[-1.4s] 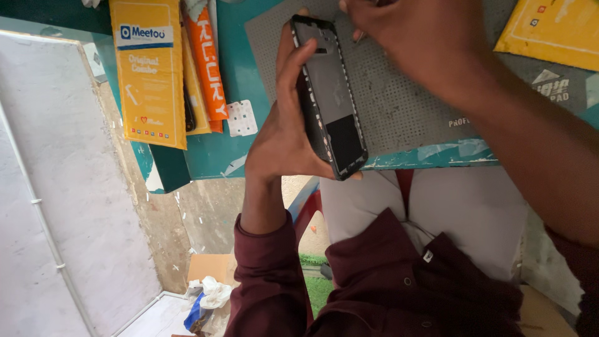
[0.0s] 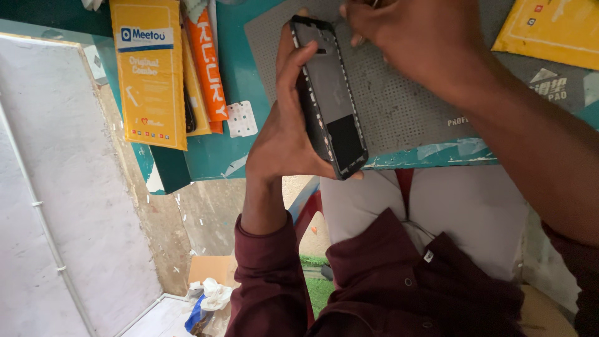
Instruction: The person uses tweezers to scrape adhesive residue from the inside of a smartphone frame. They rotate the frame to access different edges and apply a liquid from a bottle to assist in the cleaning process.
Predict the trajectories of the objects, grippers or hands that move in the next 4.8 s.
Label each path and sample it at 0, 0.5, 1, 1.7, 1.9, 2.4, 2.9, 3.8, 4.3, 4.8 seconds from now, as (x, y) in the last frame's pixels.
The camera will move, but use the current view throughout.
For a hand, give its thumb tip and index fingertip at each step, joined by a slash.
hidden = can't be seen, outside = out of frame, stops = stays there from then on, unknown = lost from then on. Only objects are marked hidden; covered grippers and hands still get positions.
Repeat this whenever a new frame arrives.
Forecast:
black smartphone frame: (330, 96) (329, 98) (332, 98) (331, 102) (331, 101) (333, 100) (333, 102) (331, 99) (332, 103) (320, 106)
metal tweezers: (373, 3) (375, 9) (380, 16) (397, 49) (397, 52) (404, 71) (410, 90) (422, 114) (435, 138) (455, 121)
left hand: (358, 181)/(300, 50) (359, 179)/(304, 49) (363, 175)/(310, 49) (363, 179)/(305, 61) (363, 177)/(308, 59) (359, 176)/(308, 60) (359, 171)/(305, 62) (357, 168)/(300, 59) (356, 168)/(295, 62) (353, 160)/(276, 75)
right hand: (351, 5)/(350, 12) (347, 16)/(354, 28) (354, 24)/(363, 38) (361, 71)/(380, 61) (361, 74)/(378, 74) (369, 90)/(393, 74) (379, 107)/(405, 90) (389, 135)/(418, 111) (391, 156)/(426, 133) (410, 130)/(448, 109)

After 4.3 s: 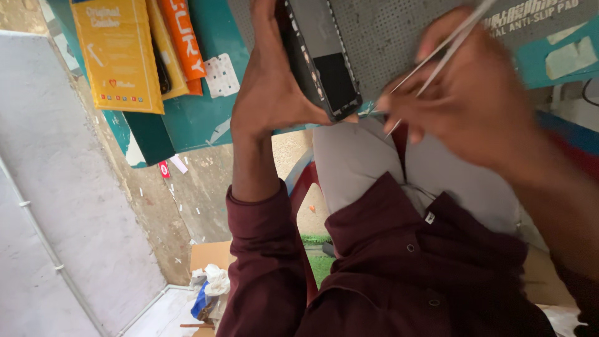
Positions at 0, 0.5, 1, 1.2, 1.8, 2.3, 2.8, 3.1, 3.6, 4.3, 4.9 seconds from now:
black smartphone frame: (318, 39) (304, 42) (299, 49) (304, 67) (277, 90) (282, 86) (280, 91) stops
metal tweezers: (437, 61) (459, 33) (454, 11) (447, 8) (431, 2) outside outside outside outside (376, 1) (373, 7)
left hand: (351, 118)/outside (347, 109)/outside (356, 135)/(200, 55) (359, 141)/(246, 109) (338, 125)/(235, 143) (344, 124)/(247, 134) (341, 125)/(244, 141) (336, 122)/(240, 136) (342, 120)/(252, 135) (264, 156)/(197, 84) (297, 151)/(198, 92)
right hand: (388, 92)/(426, 57) (407, 54)/(450, 17) (404, 41)/(445, 7) (398, 39)/(442, 3) (380, 43)/outside outside (455, 12)/outside (481, 21)/(507, 8) outside (346, 24)/(365, 5) (349, 33)/(366, 14)

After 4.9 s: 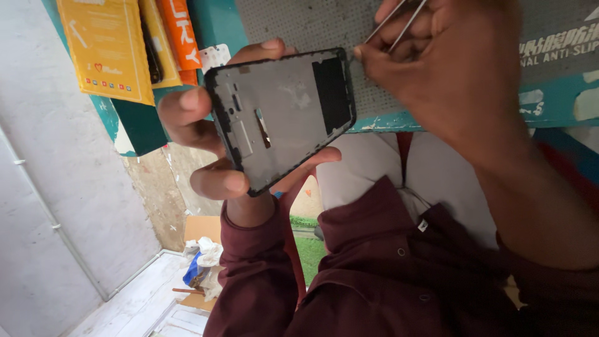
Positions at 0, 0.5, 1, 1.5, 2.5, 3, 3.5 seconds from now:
black smartphone frame: (282, 114) (287, 113) (287, 110) (308, 105) (319, 103) (316, 105) (314, 103)
left hand: (299, 177)/(194, 115) (295, 176)/(192, 114) (353, 139)/(253, 162) (371, 137)/(285, 163) (375, 137)/(301, 160) (377, 131)/(296, 166) (374, 134)/(286, 160)
right hand: (367, 45)/(389, 29) (365, 48)/(387, 42) (365, 45)/(386, 53) (369, 43)/(389, 29) (366, 39)/(390, 23) (368, 31)/(388, 18) (367, 40)/(385, 26)

